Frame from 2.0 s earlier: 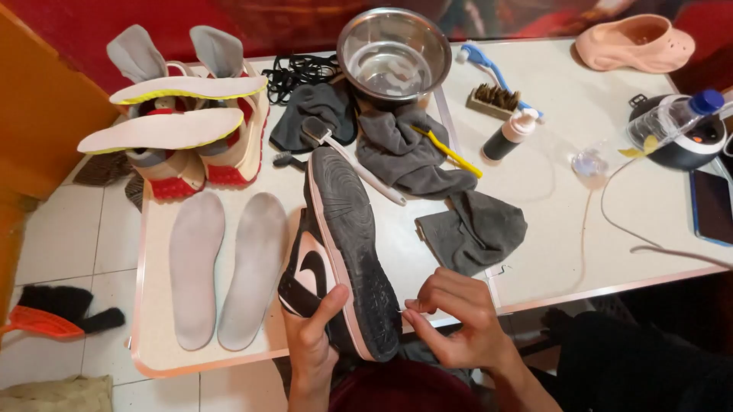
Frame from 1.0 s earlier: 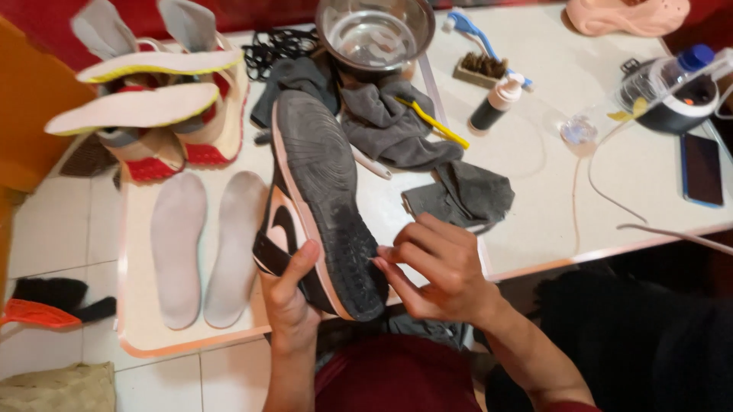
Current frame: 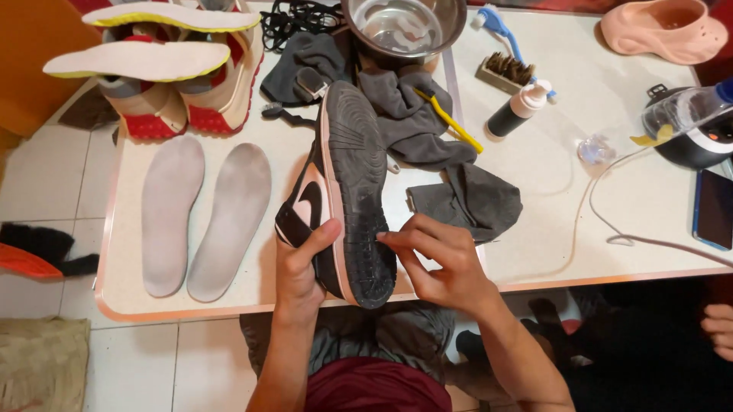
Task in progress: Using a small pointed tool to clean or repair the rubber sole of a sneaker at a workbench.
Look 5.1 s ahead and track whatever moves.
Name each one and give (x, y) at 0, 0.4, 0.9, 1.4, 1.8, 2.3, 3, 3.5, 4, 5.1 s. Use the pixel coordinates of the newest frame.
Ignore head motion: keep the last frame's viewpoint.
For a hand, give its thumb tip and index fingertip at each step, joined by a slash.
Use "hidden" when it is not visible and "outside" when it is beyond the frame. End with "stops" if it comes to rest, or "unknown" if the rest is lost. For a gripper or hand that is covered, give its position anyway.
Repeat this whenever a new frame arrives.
black and white sneaker: (347, 195) (332, 201) (329, 215) (344, 222) (341, 217) (344, 221) (342, 227) (342, 227) (349, 230) (343, 226)
thin metal hook pick: (431, 239) (435, 250) (433, 262) (428, 274) (430, 265) (428, 272) (434, 271) (438, 269) (443, 272) (457, 265)
left hand: (339, 220)/(318, 178) (342, 234)/(310, 189) (339, 249)/(306, 204) (343, 252)/(323, 208) (339, 237)/(317, 201) (343, 246)/(316, 207) (342, 264)/(309, 219) (343, 264)/(311, 221) (347, 262)/(318, 219) (331, 247)/(312, 212)
right hand: (394, 235)/(382, 243) (394, 249)/(376, 262) (393, 260)/(380, 270) (387, 275)/(399, 285) (389, 275)/(393, 279) (385, 279)/(391, 287) (385, 287)/(395, 298) (384, 281)/(397, 294) (392, 283)/(396, 295) (406, 267)/(393, 275)

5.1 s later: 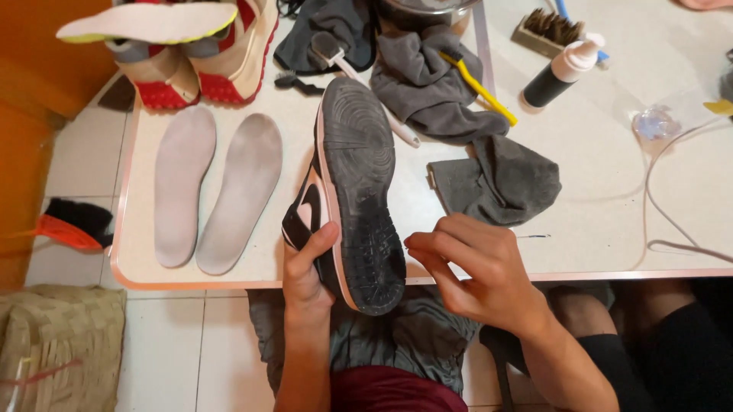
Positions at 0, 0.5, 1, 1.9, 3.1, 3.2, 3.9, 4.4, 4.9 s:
black and white sneaker: (352, 197) (350, 194) (299, 189) (214, 205) (336, 199) (336, 198) (336, 202) (335, 203) (342, 206)
thin metal hook pick: (476, 240) (455, 240) hidden hidden (442, 258) (443, 257) (438, 258) (445, 256) (458, 245)
small dark gray cloth: (496, 182) (496, 182) (493, 196) (358, 178) (501, 189) stops
left hand: (337, 219)/(319, 181) (338, 222)/(316, 181) (283, 221)/(256, 180) (212, 277)/(135, 216) (325, 232)/(296, 193) (330, 233)/(299, 191) (332, 236)/(303, 194) (337, 241)/(303, 193) (350, 246)/(320, 200)
right hand: (417, 240)/(401, 249) (414, 239)/(394, 246) (481, 189)/(482, 192) (352, 169)/(344, 161) (401, 254)/(381, 264) (401, 257)/(382, 266) (402, 260)/(376, 269) (415, 256)/(376, 263) (417, 252)/(391, 269)

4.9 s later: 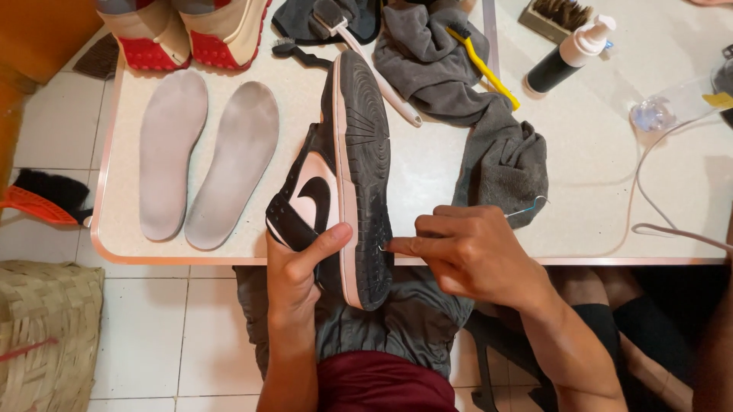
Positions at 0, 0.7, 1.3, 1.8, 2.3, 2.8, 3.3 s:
black and white sneaker: (344, 183) (349, 192) stops
thin metal hook pick: (462, 227) (458, 228) (465, 233) (463, 242) stops
right hand: (420, 233)/(392, 250) (425, 238)/(384, 257) (427, 244)/(389, 256) (423, 250)/(399, 268) stops

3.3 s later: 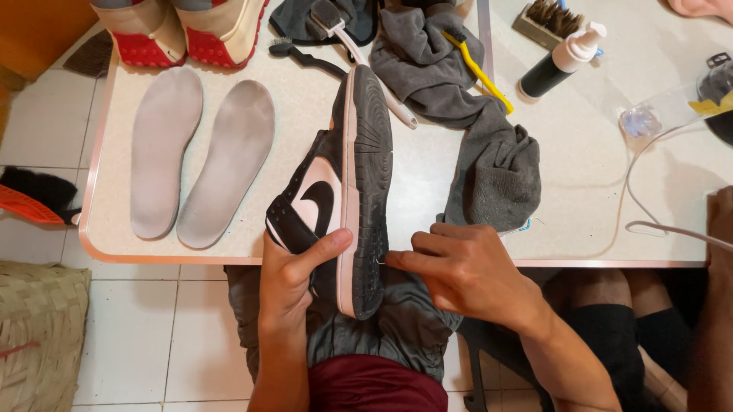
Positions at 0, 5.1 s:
black and white sneaker: (346, 195) (358, 185)
left hand: (356, 231)/(328, 179) (357, 208)/(332, 144)

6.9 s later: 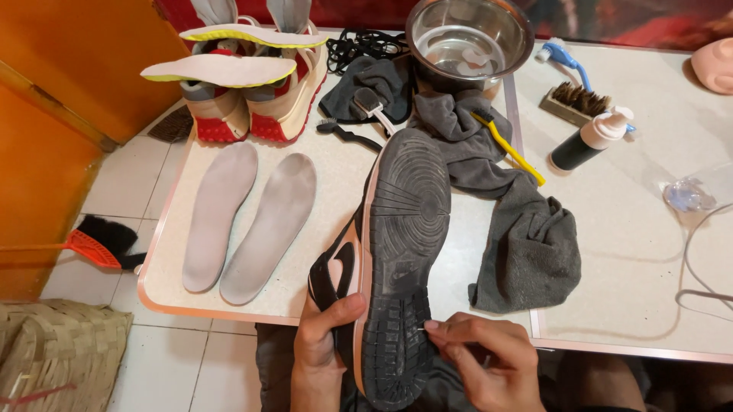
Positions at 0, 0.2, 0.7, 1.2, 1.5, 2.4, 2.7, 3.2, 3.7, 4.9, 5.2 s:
black and white sneaker: (389, 270) (384, 266) (384, 262) (384, 264) (379, 260) (374, 257) stops
thin metal hook pick: (472, 342) (470, 340) (481, 340) (479, 322) (483, 331) (484, 332) (484, 332) (503, 327) (487, 327) (489, 326) (483, 322)
left hand: (360, 297)/(356, 243) (359, 294)/(351, 239) (364, 279)/(359, 235) (360, 279)/(352, 235) (361, 280)/(351, 232) (359, 279)/(347, 241) (362, 281)/(349, 233) (362, 287)/(337, 236) (366, 283)/(338, 227) (361, 275)/(347, 227) (359, 276)/(343, 230)
right hand: (428, 335)/(436, 345) (424, 321)/(437, 345) (440, 316)/(445, 320) (418, 301)/(433, 327) (419, 304)/(428, 323) (415, 305)/(427, 316) (416, 304)/(429, 317) (429, 293)/(442, 311) (418, 298)/(432, 315) (426, 290)/(436, 309) (421, 292)/(433, 311)

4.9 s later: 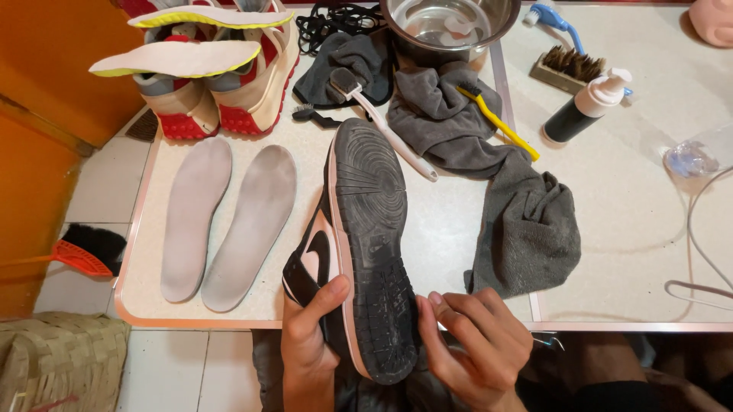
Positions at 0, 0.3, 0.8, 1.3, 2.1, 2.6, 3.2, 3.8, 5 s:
black and white sneaker: (360, 252) (358, 253) (358, 252) (362, 251) (365, 262) (355, 263) (358, 257) (362, 256) (344, 264)
thin metal hook pick: (487, 325) (481, 320) (469, 319) (452, 317) (473, 360) (451, 322) (457, 316) (453, 313) (451, 324)
right hand: (417, 290)/(429, 309) (412, 292)/(425, 312) (415, 294)/(415, 285) (405, 302)/(408, 297) (420, 390)/(445, 375) (405, 313)/(416, 325) (407, 297)/(425, 318) (410, 300)/(397, 294) (410, 313)/(392, 300)

